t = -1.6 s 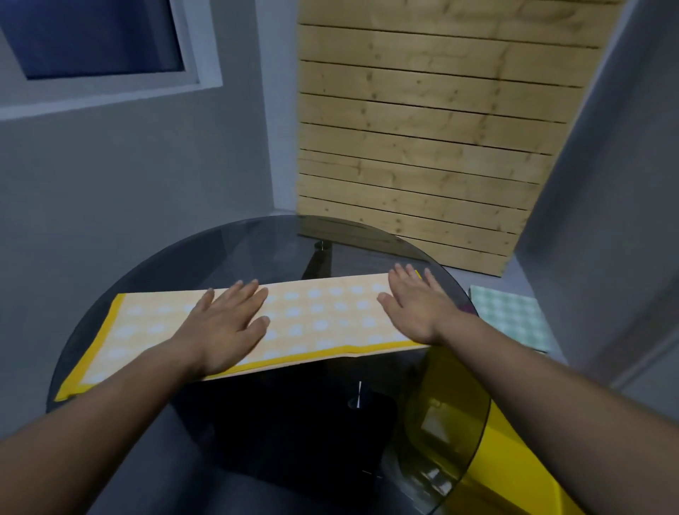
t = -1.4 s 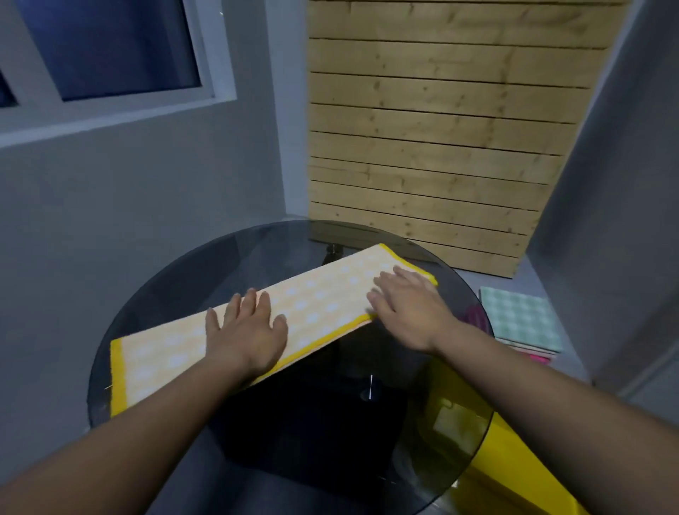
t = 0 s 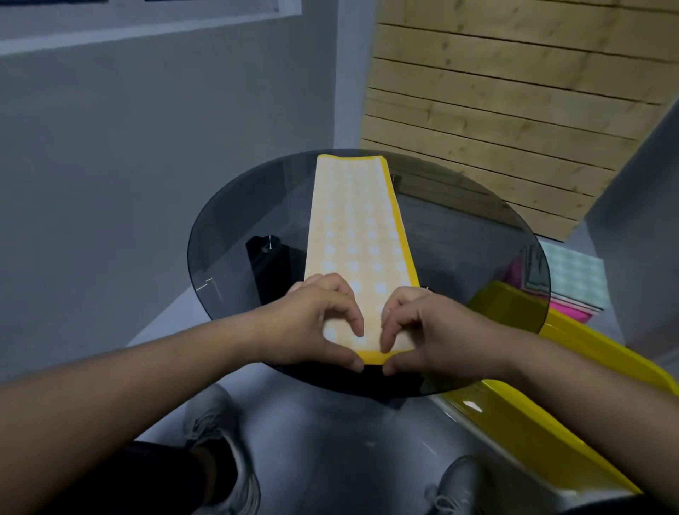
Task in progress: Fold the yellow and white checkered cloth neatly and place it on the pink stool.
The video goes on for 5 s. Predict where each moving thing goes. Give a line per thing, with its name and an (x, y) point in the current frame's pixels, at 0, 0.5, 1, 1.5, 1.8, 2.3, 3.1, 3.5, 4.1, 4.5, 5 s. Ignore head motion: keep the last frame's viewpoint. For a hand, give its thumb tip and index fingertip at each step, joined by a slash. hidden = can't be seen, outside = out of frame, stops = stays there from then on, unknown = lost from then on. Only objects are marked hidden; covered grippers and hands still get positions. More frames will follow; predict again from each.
yellow and white checkered cloth: (356, 244) (359, 246) (357, 232) (362, 203) (359, 204) (353, 207) (353, 212) (358, 228) stops
left hand: (366, 370)/(365, 335) (369, 369)/(367, 337) (365, 323)/(364, 312) (364, 202)/(364, 206) (359, 137)/(344, 128) (313, 241)/(303, 218) (333, 254)/(300, 241) (341, 273)/(308, 264) (350, 275)/(345, 235) (351, 276)/(335, 233) (353, 275)/(335, 233)
right hand: (381, 374)/(381, 351) (379, 355)/(380, 358) (383, 310)/(385, 316) (421, 212)/(402, 235) (398, 242)/(388, 235) (390, 240)/(398, 220) (397, 245)/(397, 240) (404, 264)/(403, 258) (401, 253)/(400, 248) (371, 276)/(365, 243) (401, 275)/(390, 247)

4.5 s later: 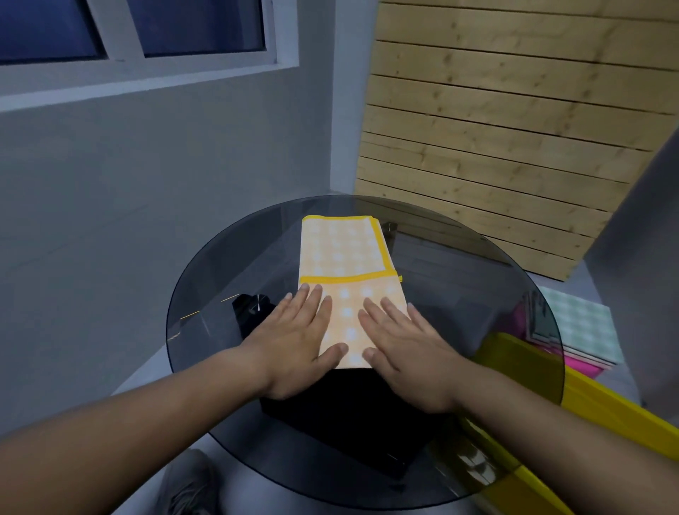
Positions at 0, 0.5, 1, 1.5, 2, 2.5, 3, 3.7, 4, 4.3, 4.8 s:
yellow and white checkered cloth: (349, 291) (349, 292) (348, 292) (346, 282) (347, 269) (354, 262) (353, 281) (355, 285) (354, 289) (353, 289) (347, 292)
left hand: (346, 347)/(329, 293) (347, 347)/(329, 293) (342, 351)/(329, 294) (340, 328)/(338, 295) (319, 293)/(333, 284) (319, 265)/(315, 254) (313, 291)/(314, 296) (316, 291)/(306, 302) (323, 296)/(315, 287) (343, 299)/(332, 263) (341, 304)/(325, 267)
right hand: (367, 346)/(360, 306) (400, 344)/(387, 309) (381, 364)/(384, 367) (389, 338)/(391, 344) (389, 280)/(388, 285) (390, 303)/(388, 296) (395, 294)/(392, 289) (399, 296)/(400, 286) (399, 300)/(399, 284) (398, 298)/(397, 295) (357, 277)/(359, 250)

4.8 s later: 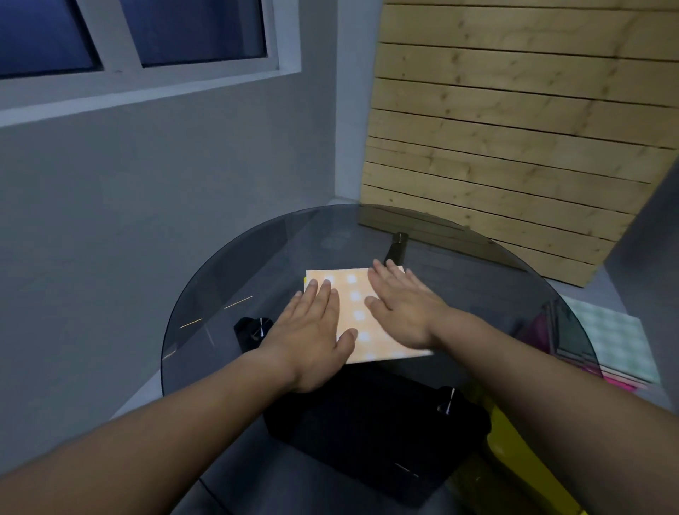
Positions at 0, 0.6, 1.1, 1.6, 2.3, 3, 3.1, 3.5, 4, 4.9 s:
yellow and white checkered cloth: (358, 313) (362, 312) (368, 313) (368, 316) (565, 313) outside (663, 318) (614, 328) (608, 329) (629, 325)
stack of folded cloths with green checkered one: (607, 342) (607, 342) (607, 342) (607, 342) (607, 342) (607, 342) (607, 342) (607, 342) (607, 342) (633, 366)
left hand: (351, 328)/(333, 286) (360, 313)/(336, 295) (354, 306)/(327, 274) (336, 324)/(316, 306) (497, 309)/(479, 274) (647, 302)/(625, 292) (627, 310)/(600, 299) (593, 320)/(562, 307) (589, 324)/(554, 316) (608, 319)/(584, 317)
right hand: (368, 296)/(369, 266) (387, 294)/(399, 262) (401, 317)/(404, 286) (407, 322)/(417, 319) (642, 334)/(643, 309) outside outside (652, 342)/(653, 340) (646, 340)/(654, 344) (665, 342)/(674, 345)

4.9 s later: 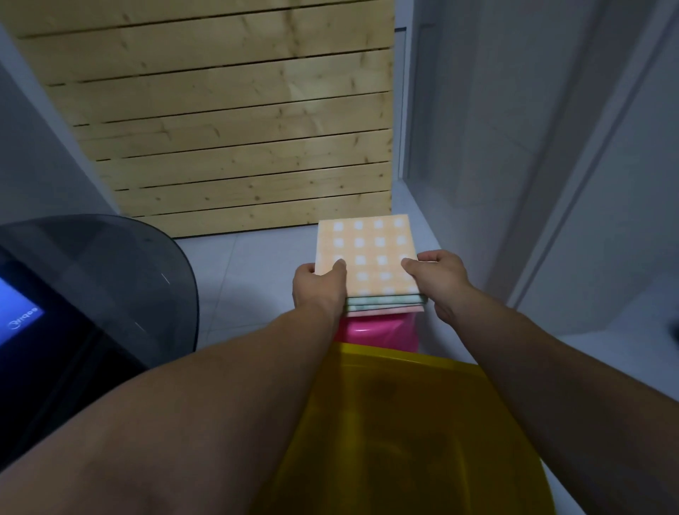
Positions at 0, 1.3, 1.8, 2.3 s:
yellow and white checkered cloth: (367, 256) (363, 459) (364, 466) (363, 470)
stack of folded cloths with green checkered one: (378, 304) outside outside outside
left hand: (339, 260)/(326, 267) (333, 480)/(304, 444) (339, 489)/(307, 453) (335, 478)/(295, 449)
right hand: (401, 260)/(416, 257) (393, 490)/(420, 465) (384, 494)/(404, 480) (387, 494)/(405, 486)

